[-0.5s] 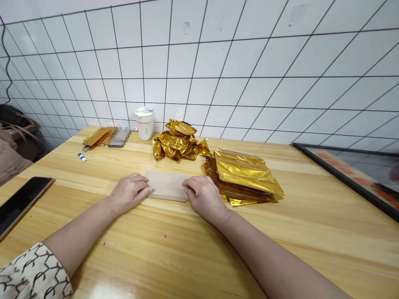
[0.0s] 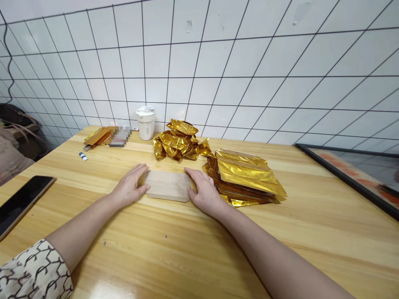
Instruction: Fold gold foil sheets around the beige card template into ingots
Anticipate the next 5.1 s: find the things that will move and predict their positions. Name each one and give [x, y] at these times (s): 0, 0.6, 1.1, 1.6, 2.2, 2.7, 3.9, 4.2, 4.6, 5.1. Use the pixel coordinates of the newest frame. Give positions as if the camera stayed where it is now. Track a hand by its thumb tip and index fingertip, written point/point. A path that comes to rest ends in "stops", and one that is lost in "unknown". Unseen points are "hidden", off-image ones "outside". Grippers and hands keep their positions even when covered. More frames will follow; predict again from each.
gold foil sheet with beige backing: [168, 185] [167, 187] [165, 190] [168, 191] [168, 190] [168, 189] [163, 197] [160, 196] [159, 192] [160, 186]
left hand: [146, 185]/[149, 168] [145, 185]/[153, 168] [150, 185]/[155, 188] [169, 220]/[171, 190] [160, 202]/[162, 192] [151, 191]/[153, 195] [152, 196]/[156, 202] [150, 193]/[157, 198] [148, 187]/[161, 187] [153, 197]/[159, 181]
right hand: [189, 187]/[180, 169] [190, 191]/[177, 178] [174, 201]/[168, 195] [167, 211]/[161, 192] [176, 194]/[180, 200] [180, 197]/[185, 197] [172, 212]/[174, 218] [177, 222]/[171, 216] [167, 215]/[164, 215] [159, 219]/[160, 203]

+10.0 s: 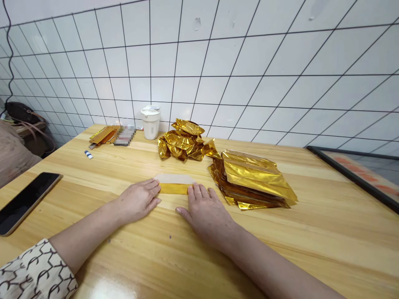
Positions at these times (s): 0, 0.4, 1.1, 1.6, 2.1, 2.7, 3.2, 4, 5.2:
left hand: [160, 198]/[161, 193] [154, 192]/[159, 193] [145, 192]/[159, 191] [148, 193]/[161, 192] [153, 189]/[161, 191] [157, 191]/[159, 198] [155, 196]/[166, 197] [156, 190]/[164, 192] [156, 184]/[159, 182]
right hand: [177, 204]/[186, 187] [183, 198]/[198, 190] [164, 216]/[164, 193] [165, 215]/[163, 192] [166, 212]/[163, 192] [164, 213]/[162, 196] [162, 217]/[160, 196] [163, 215]/[160, 199] [165, 213]/[161, 196]

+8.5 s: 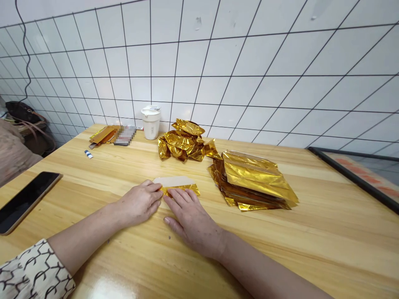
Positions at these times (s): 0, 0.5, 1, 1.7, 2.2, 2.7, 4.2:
right hand: [164, 215]/[160, 198] [185, 197]/[176, 193] [189, 193]/[180, 189] [189, 197]/[179, 188] [197, 191]/[184, 189] [188, 183]/[186, 186] [187, 181]/[187, 177]

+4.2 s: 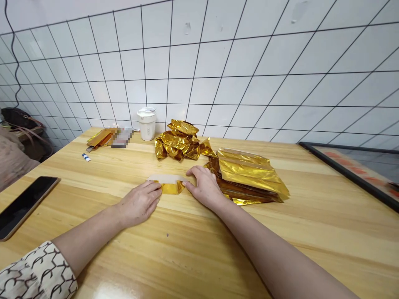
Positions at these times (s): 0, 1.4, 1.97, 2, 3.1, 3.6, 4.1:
left hand: [158, 197]/[165, 197] [157, 189]/[163, 189] stops
right hand: [184, 180]/[184, 176] [177, 190]/[177, 187] [178, 189]/[178, 188] [179, 188]/[178, 189] [176, 188]/[174, 187] [178, 184]/[178, 185] [184, 179]/[181, 183]

